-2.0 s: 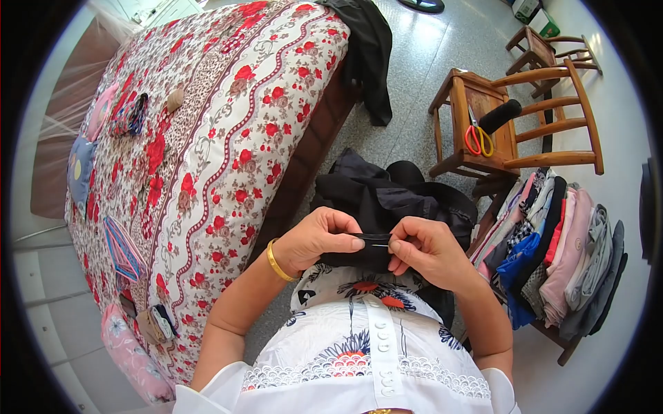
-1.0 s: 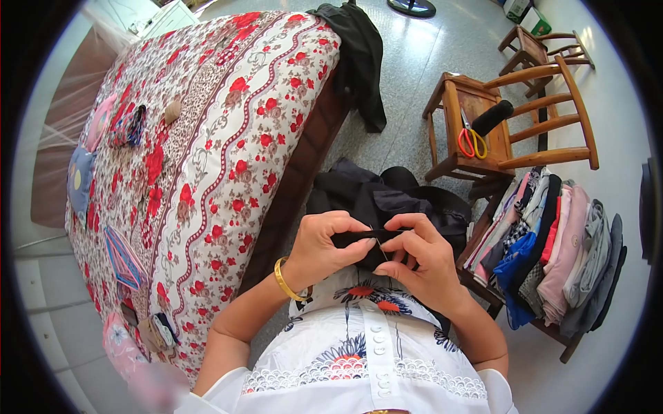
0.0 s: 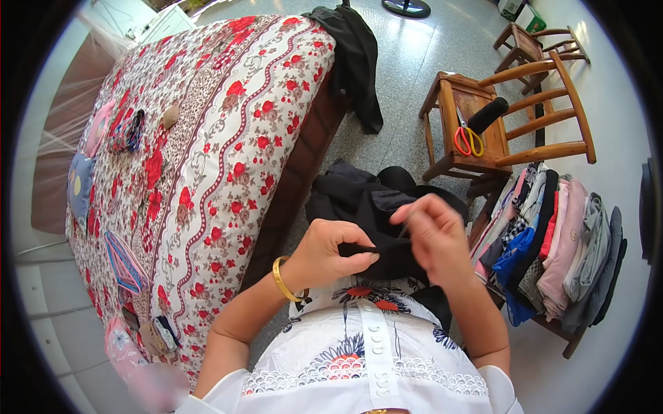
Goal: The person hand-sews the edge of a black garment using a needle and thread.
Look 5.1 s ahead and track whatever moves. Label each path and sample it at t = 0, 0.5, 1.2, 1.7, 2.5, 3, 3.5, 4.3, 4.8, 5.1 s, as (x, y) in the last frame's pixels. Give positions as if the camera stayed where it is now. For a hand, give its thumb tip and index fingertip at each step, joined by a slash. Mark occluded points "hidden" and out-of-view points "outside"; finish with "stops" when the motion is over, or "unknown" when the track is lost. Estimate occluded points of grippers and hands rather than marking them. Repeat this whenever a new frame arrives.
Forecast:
black garment: (377, 217) (378, 220) (367, 219) (366, 216) (371, 216) (370, 217) (370, 215) (376, 201) (383, 216) (382, 215)
sewing needle with thread: (404, 228) hidden hidden (362, 221) (371, 254) (370, 254) (368, 251) (367, 231) hidden hidden
left hand: (370, 257)/(368, 250) (348, 245)/(352, 244) (321, 240)/(327, 238) (340, 250)/(345, 248) (354, 264)/(358, 261) (350, 262)/(354, 256) unknown
right hand: (415, 214)/(409, 219) (577, 182)/(576, 189) (623, 201)/(623, 202) (382, 223)/(381, 225) (384, 254)/(383, 257) (384, 252)/(383, 256) (382, 251)/(382, 254) (386, 240)/(381, 231) (577, 217)/(571, 202) unknown

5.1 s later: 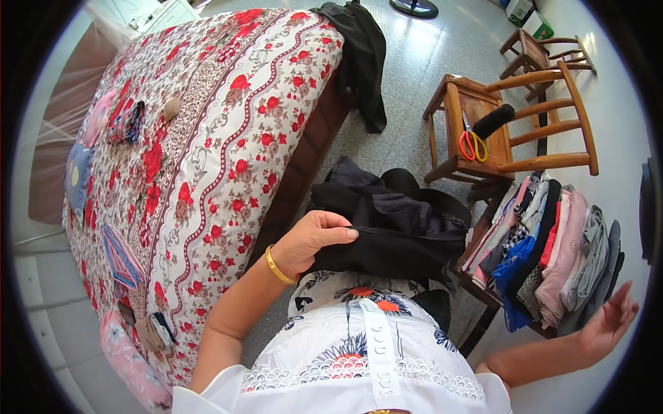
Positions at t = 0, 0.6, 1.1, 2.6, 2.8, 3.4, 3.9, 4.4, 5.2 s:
sewing needle with thread: hidden hidden hidden (380, 264) (381, 259) (383, 251) (385, 251) (388, 257) hidden
left hand: (353, 236)/(356, 233) (337, 230)/(339, 230) (349, 241)/(351, 242) (362, 270)/(357, 267) (368, 267)/(360, 267) (368, 251)/(369, 242) (372, 258)/(376, 248) (379, 265)/(382, 257) (346, 246)/(349, 250)

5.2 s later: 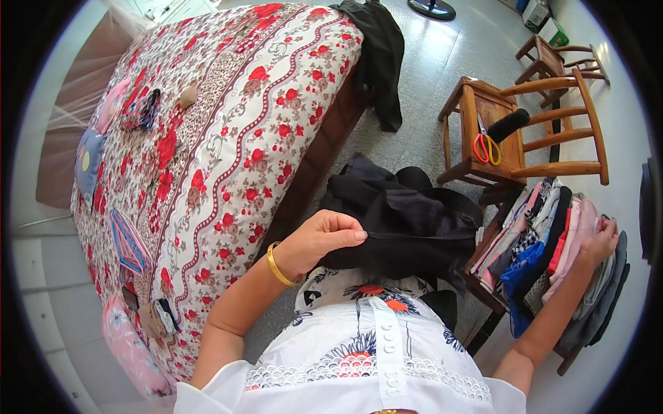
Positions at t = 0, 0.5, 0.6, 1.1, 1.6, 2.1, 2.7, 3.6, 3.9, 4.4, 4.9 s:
black garment: (398, 219) (392, 219) (395, 219) (392, 209) (409, 214) (412, 220) (413, 220) (405, 218) stops
sewing needle with thread: hidden hidden hidden (392, 214) (414, 225) (411, 260) (414, 259) (408, 253) stops
left hand: (361, 238)/(364, 242) (347, 238)/(352, 240) (354, 239)/(358, 240) (372, 253)/(376, 245) (389, 251)/(386, 255) (396, 261)/(399, 258) (399, 259)/(401, 256) (392, 253)/(395, 248) stops
right hand: (609, 217)/(605, 215) (617, 208)/(617, 206) (580, 184)/(577, 179) (403, 225)/(405, 228) (424, 233)/(420, 236) (424, 260)/(426, 267) (428, 257)/(425, 264) (421, 252)/(416, 255) (420, 255)/(415, 257) (415, 254)/(410, 256) (416, 255)/(402, 253)

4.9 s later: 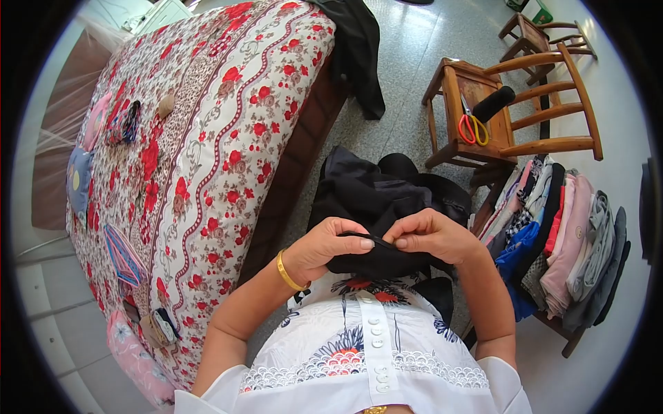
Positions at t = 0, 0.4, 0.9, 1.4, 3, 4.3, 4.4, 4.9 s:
black garment: (383, 207) (382, 206) (381, 206) (381, 207) (381, 206) (374, 193) (373, 194) (387, 211)
sewing needle with thread: (384, 244) (389, 246) (384, 245) (384, 244) (382, 243) (373, 239) (373, 218) hidden
right hand: (398, 246)/(384, 245) (401, 249)/(390, 250) (398, 247)/(387, 249) (398, 246)/(387, 248) (396, 243)/(385, 247) (386, 227)/(384, 217) (385, 229)/(384, 219) (492, 242)/(480, 248)

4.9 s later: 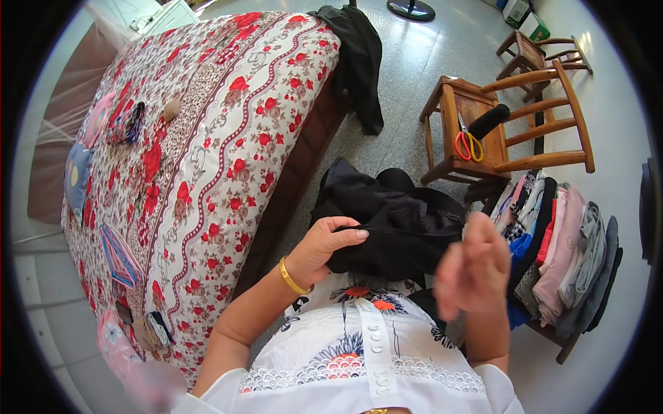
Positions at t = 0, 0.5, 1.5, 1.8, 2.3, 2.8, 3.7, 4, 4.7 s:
black garment: (387, 221) (379, 218) (363, 216) (357, 211) (360, 211) (362, 211) (372, 211) (376, 221) (368, 220)
sewing needle with thread: hidden hidden (386, 244) (340, 241) (343, 243) (348, 244) (364, 254) hidden hidden
left hand: (364, 233)/(367, 229) (334, 228)/(335, 225) (326, 240)/(324, 236) (326, 242)/(325, 237) (330, 243)/(329, 238) (338, 248)/(336, 245) (355, 259)/(358, 249) (351, 253)/(348, 248) (318, 233)/(324, 235)
right hand: (486, 246)/(476, 253) (619, 320)/(616, 298) (410, 250)/(405, 243) (362, 247)/(357, 239) (365, 249)/(360, 240) (371, 251)/(365, 244) (371, 248)/(371, 249) (462, 191)/(457, 200) (607, 212)/(607, 208)

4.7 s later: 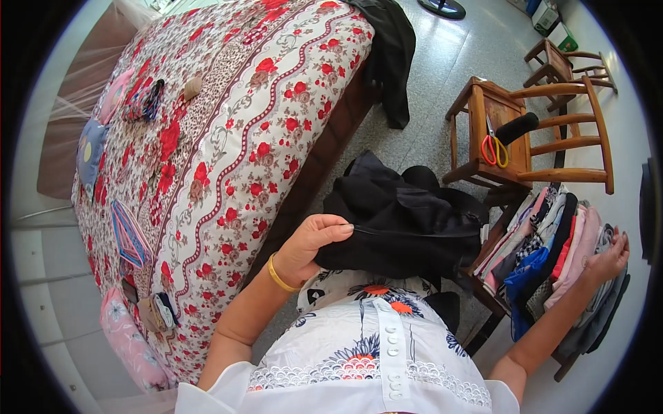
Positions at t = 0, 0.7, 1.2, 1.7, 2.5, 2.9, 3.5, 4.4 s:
sewing needle with thread: hidden (395, 217) (396, 257) stops
left hand: (346, 229)/(353, 232) (365, 256)/(368, 248) (382, 264)/(379, 260) (387, 262)/(387, 260) stops
right hand: (622, 237)/(622, 233) (415, 216)/(413, 216) (406, 260)/(404, 263) stops

